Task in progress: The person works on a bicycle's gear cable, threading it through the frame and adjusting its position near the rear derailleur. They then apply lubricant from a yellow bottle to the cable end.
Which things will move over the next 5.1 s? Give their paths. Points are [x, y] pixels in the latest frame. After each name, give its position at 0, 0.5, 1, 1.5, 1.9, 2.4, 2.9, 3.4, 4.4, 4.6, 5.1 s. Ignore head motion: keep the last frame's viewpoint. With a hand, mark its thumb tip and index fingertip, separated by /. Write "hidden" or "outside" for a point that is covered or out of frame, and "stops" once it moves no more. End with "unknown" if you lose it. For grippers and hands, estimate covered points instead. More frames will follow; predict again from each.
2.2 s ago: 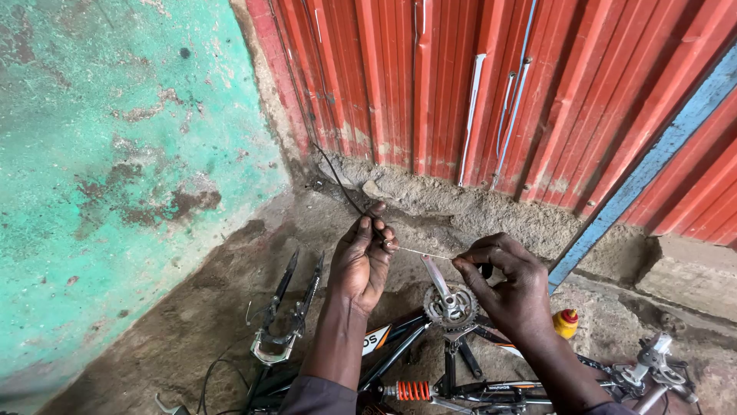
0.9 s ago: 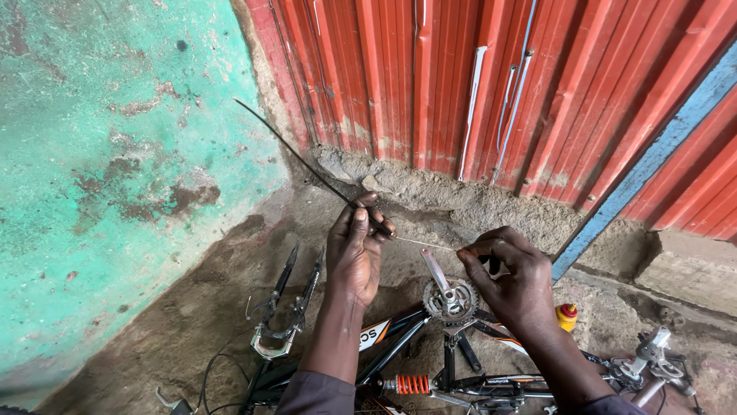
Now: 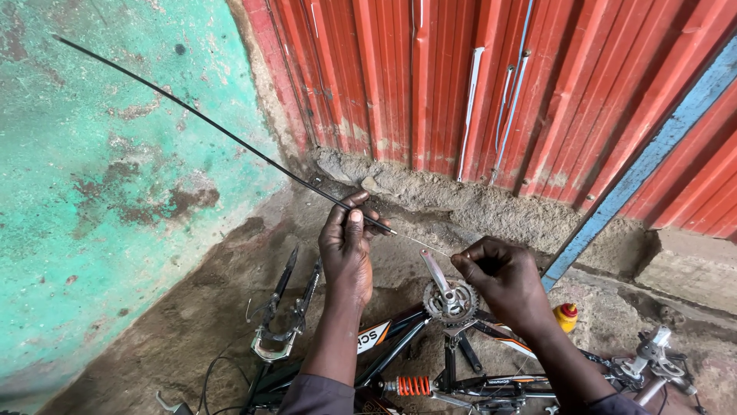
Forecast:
black cable housing: [230, 135] [256, 179] [256, 191] [314, 217] [328, 214] [334, 204] [329, 201] [318, 199] [312, 192] [328, 189] [331, 212]
thin steel gear cable: [426, 247] [423, 245] [423, 248] [434, 244] [421, 244] [421, 246] [420, 244] [420, 241] [427, 245] [439, 253] [450, 256]
left hand: [356, 212]/[365, 196] [355, 214]/[365, 199] [357, 214]/[367, 203] [354, 218]/[363, 212] [364, 218]/[373, 212] [367, 213]/[377, 204] [367, 213]/[377, 204] [364, 212]/[373, 204] [377, 212]/[387, 203] [401, 225]/[415, 217] [412, 231]/[424, 225]
right hand: [460, 261]/[461, 272] [457, 260]/[458, 273] [455, 266]/[457, 276] [459, 259]/[464, 268] [447, 259]/[454, 269] [444, 258]/[451, 267] [446, 259]/[453, 268] [448, 259]/[455, 268] [449, 258]/[452, 269] [444, 258]/[446, 269] [452, 261]/[452, 262]

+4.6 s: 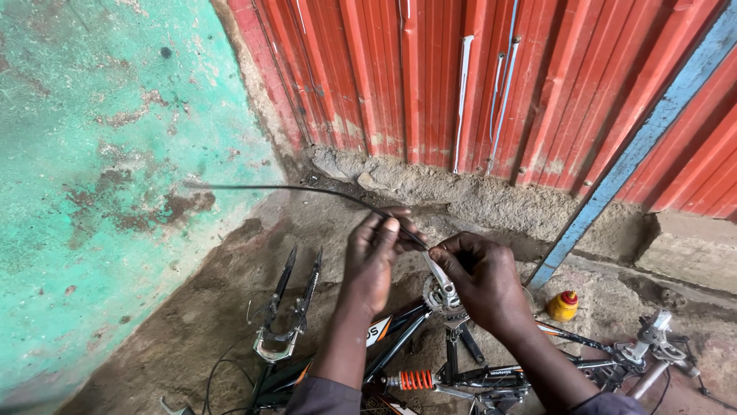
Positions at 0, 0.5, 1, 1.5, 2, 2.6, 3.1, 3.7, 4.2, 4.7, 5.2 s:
black cable housing: [313, 189] [318, 212] [308, 216] [304, 220] [326, 226] [321, 224] [316, 218] [327, 221] [330, 225] [315, 226] [330, 219]
thin steel gear cable: [430, 249] [441, 251] [437, 248] [428, 261] [446, 295] [444, 261] [441, 261] [449, 271] [449, 268] [442, 266] [441, 268]
left hand: [390, 222]/[403, 214] [402, 228]/[413, 221] [391, 229]/[398, 220] [377, 235]/[386, 228] [406, 257]/[414, 254] [407, 237]/[415, 233] [403, 237]/[406, 234] [422, 248]/[423, 242] [416, 247]/[421, 239] [402, 242]/[405, 236] [414, 235]/[416, 237]
right hand: [435, 255]/[437, 265] [443, 256]/[444, 258] [442, 259]/[447, 256] [440, 274]/[442, 276] [458, 311]/[458, 317] [457, 267]/[458, 276] [451, 275]/[450, 269] [450, 278]/[456, 288] [451, 281]/[454, 288] [455, 282]/[458, 291] [446, 277]/[452, 291]

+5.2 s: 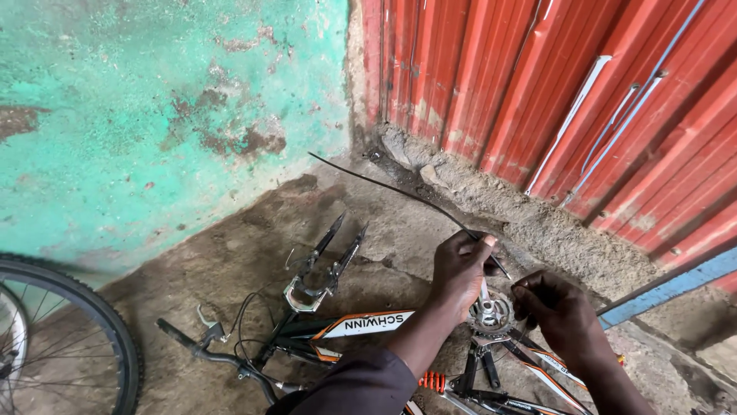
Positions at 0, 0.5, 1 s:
black cable housing: [412, 196] [424, 191] [398, 185]
left hand: [495, 238]/[496, 241] [489, 251]/[482, 236] [496, 258]/[496, 245]
right hand: [514, 291]/[517, 306] [519, 278]/[531, 312] [515, 293]/[517, 278]

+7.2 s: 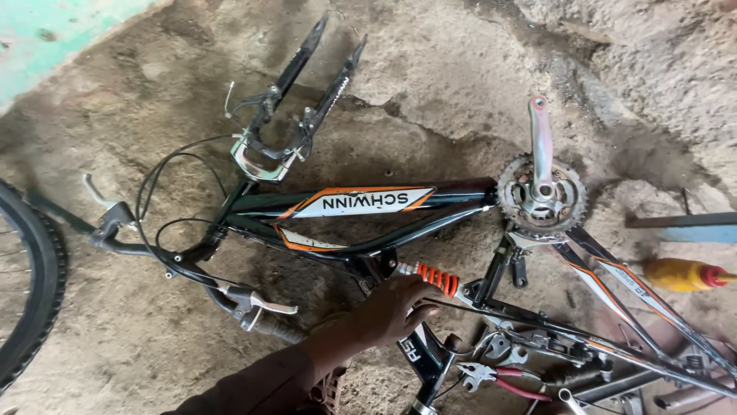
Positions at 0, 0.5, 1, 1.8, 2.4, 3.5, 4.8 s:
black cable housing: [466, 308] [357, 196] [253, 177] [246, 168] [245, 172] [372, 185] [380, 195]
thin steel gear cable: hidden hidden hidden [368, 175] [371, 177] [365, 223] [380, 227]
left hand: [434, 309]/[439, 298] [326, 198]/[324, 203] [229, 215]/[244, 227] [229, 210]/[250, 216] [230, 211]/[251, 216] [358, 223]/[357, 232] [375, 248]/[369, 243]

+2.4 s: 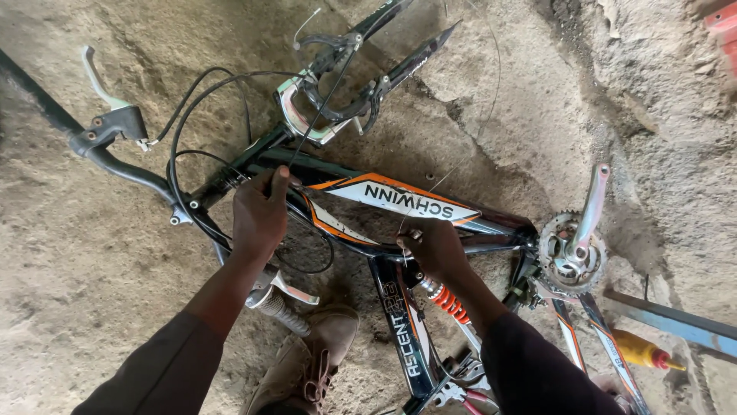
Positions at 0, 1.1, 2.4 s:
black cable housing: [309, 129] [441, 195] [431, 203]
thin steel gear cable: [438, 184] [413, 229] [412, 233]
left hand: [277, 170]/[296, 183] [413, 231]/[407, 239] [408, 256]/[402, 249]
right hand: [403, 241]/[398, 234] [410, 246]/[408, 243] [417, 296]/[409, 295]

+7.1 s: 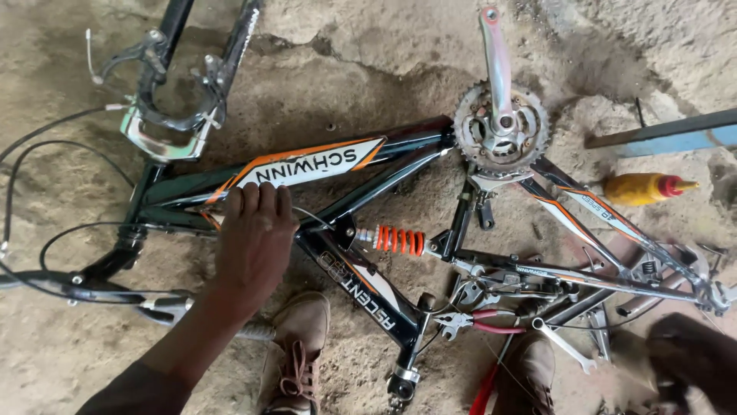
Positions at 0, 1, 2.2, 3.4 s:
black cable housing: [294, 209] [257, 197] stops
thin steel gear cable: hidden [460, 280] [452, 324] [323, 242]
left hand: [297, 220]/[280, 191] [434, 315]/[431, 311] [331, 338]/[299, 334] [298, 255]/[253, 282]

